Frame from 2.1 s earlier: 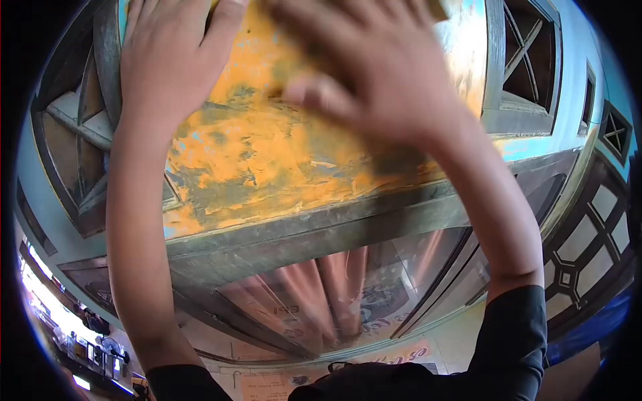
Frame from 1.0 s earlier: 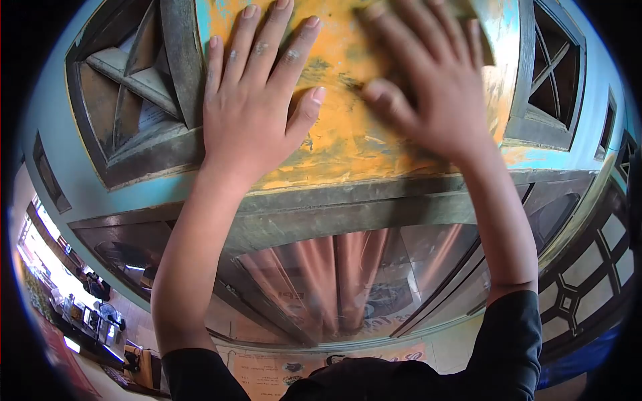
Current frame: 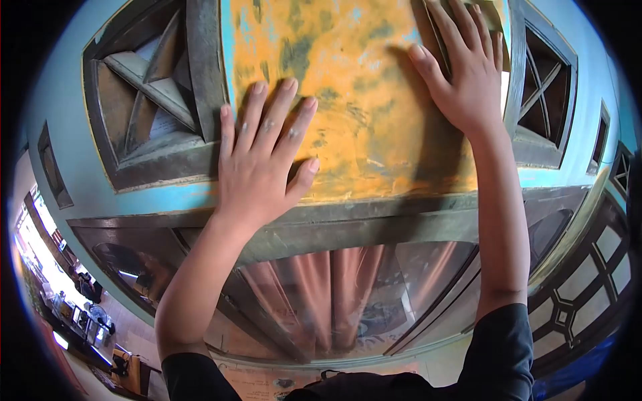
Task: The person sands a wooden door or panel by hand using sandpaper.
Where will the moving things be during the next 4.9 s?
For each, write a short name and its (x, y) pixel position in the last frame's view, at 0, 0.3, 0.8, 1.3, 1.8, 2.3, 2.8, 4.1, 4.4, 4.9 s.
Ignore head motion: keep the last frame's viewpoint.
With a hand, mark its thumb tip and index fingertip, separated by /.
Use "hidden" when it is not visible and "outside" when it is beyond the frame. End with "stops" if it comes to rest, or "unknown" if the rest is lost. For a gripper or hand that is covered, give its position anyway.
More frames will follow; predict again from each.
olive-green sandpaper sheet: (466, 35) (466, 3) outside outside outside (435, 120) (421, 182) (444, 197) (408, 198) (390, 192)
left hand: (308, 156)/(311, 100) (316, 29)/outside outside outside outside (346, 163)/(341, 103) (324, 212)/(301, 163) (321, 220)/(302, 175) (311, 225)/(296, 179) (278, 219)/(249, 176)
right hand: (413, 47)/(438, 2) (419, 7)/outside (370, 12)/outside outside outside (383, 168)/(395, 108) (376, 221)/(389, 178) (389, 215)/(419, 177) (358, 225)/(378, 184) (333, 227)/(357, 179)

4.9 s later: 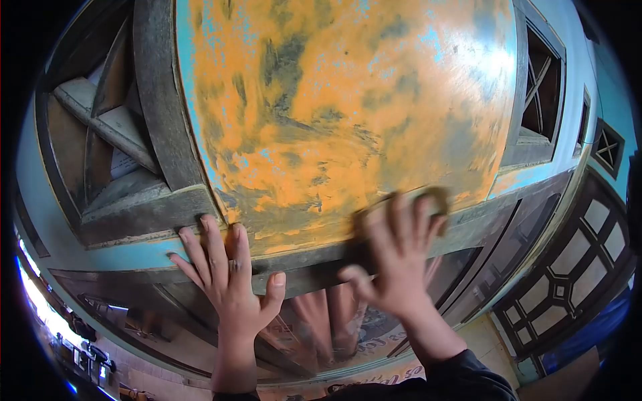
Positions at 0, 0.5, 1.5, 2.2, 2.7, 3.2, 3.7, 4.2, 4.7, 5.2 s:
olive-green sandpaper sheet: (401, 223) (389, 235) (514, 199) (504, 193) (504, 178) (505, 168) (488, 195) (486, 192) (500, 166) (511, 146)
left hand: (275, 270)/(233, 223) (295, 283)/(260, 232) (439, 212)/(430, 156) (476, 192)/(468, 149) (470, 192)/(467, 149) (451, 176)/(445, 120) unknown
right hand: (340, 267)/(363, 212) (342, 272)/(349, 230) (476, 219)/(504, 180) (471, 227)/(490, 182) (473, 211)/(487, 164) (467, 202)/(486, 153) (447, 229)/(473, 181) (443, 230)/(465, 182) (458, 203)/(476, 151) (465, 198)/(488, 127)

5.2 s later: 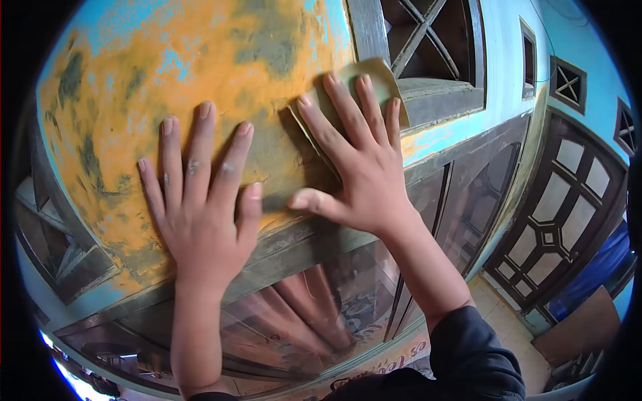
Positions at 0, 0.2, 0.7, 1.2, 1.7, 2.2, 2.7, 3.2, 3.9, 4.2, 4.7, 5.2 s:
olive-green sandpaper sheet: (349, 112) (338, 157) (323, 131) (337, 54) (328, 96) (351, 173) (371, 197) (369, 188) (315, 221) (292, 228) (309, 218) (257, 248)
left hand: (249, 185)/(238, 129) (190, 181)/(180, 123) (141, 136)/(121, 79) (179, 162)/(155, 96) (197, 152)/(178, 84) (232, 200)/(207, 138) (265, 236)/(240, 182) (280, 247)/(269, 196) (207, 281)/(164, 244) (186, 296)/(142, 267) (187, 301)/(147, 269) (198, 297)/(156, 269)
right hand: (287, 203)/(304, 103) (288, 245)/(288, 158) (287, 223)/(275, 136) (287, 140)/(285, 47) (291, 185)/(277, 98) (306, 247)/(309, 174) (332, 246)/(343, 189) (315, 243)/(338, 178) (273, 283)/(276, 224) (254, 281)/(264, 222) (256, 262)/(275, 208) (231, 278)/(231, 235)

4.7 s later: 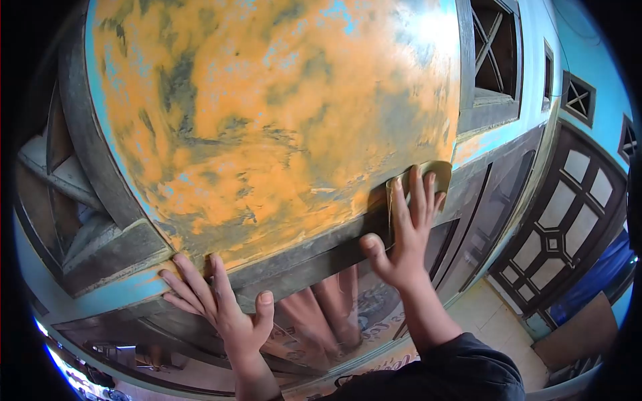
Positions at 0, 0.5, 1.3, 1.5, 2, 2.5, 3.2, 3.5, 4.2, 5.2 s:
olive-green sandpaper sheet: (417, 195) (361, 225) (386, 186) (412, 166) (354, 212) (384, 154) (358, 163) (365, 165) (414, 172) (464, 154)
left hand: (265, 291)/(209, 253) (272, 285)/(223, 252) (293, 272)/(243, 222) (286, 258)/(247, 201) (248, 170)/(230, 104) (242, 172)/(224, 111) (246, 176)/(224, 114) (243, 176)/(224, 113) (294, 152)/(298, 79) (380, 173)/(395, 110)
right hand: (355, 240)/(380, 186) (318, 261)/(333, 211) (337, 243)/(349, 179) (363, 212)/(379, 155) (328, 267)/(315, 221) (330, 230)/(328, 164) (321, 248)/(301, 190) (324, 244)/(307, 187) (384, 235)/(373, 183) (429, 202)/(433, 151)

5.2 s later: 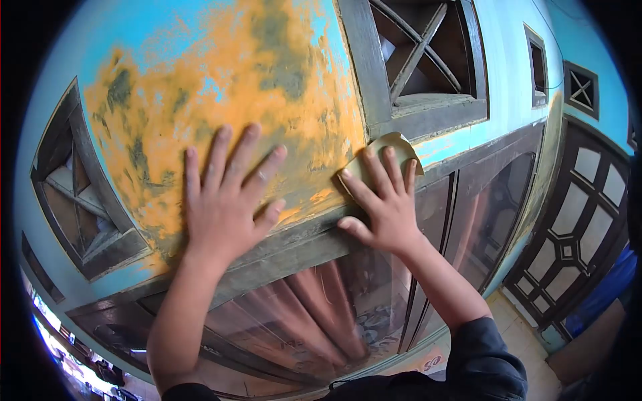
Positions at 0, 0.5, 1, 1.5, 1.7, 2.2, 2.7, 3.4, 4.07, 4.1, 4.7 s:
olive-green sandpaper sheet: (380, 170) (278, 153) (245, 79) (250, 31) (193, 136) (187, 103) (211, 54) (195, 205) (147, 119) (129, 112) (175, 126)
right hand: (339, 220)/(343, 172) (265, 225)/(234, 177) (224, 157)/(199, 108) (217, 90)/(210, 33) (198, 205)/(165, 164) (185, 180)/(165, 124) (199, 123)/(175, 80) (244, 218)/(227, 213) (251, 79)/(252, 32) (249, 80)/(251, 32) (256, 67)/(268, 24)

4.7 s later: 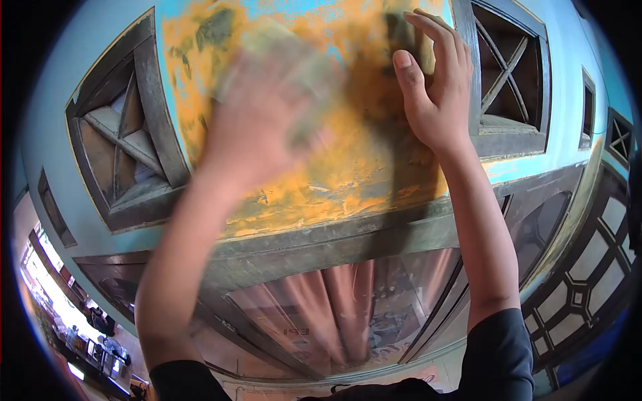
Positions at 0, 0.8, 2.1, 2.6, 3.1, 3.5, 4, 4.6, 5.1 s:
olive-green sandpaper sheet: (283, 82) (202, 63) (212, 77) (241, 126) (287, 161) (275, 95) (290, 27) (245, 1) hidden
left hand: (326, 133)/(341, 80) (262, 85)/(256, 28) (260, 94)/(259, 42) (302, 173)/(300, 119) (324, 204)/(331, 151) (321, 141)/(329, 83) (342, 64)/(337, 14) (335, 3)/outside (377, 30)/outside
right hand: (403, 52)/(416, 17) (395, 54)/(404, 21) (409, 55)/(418, 24) (408, 54)/(418, 24) (412, 53)/(419, 25) (407, 53)/(404, 29) (445, 54)/(447, 26) (435, 55)/(447, 26) (448, 55)/(459, 26)

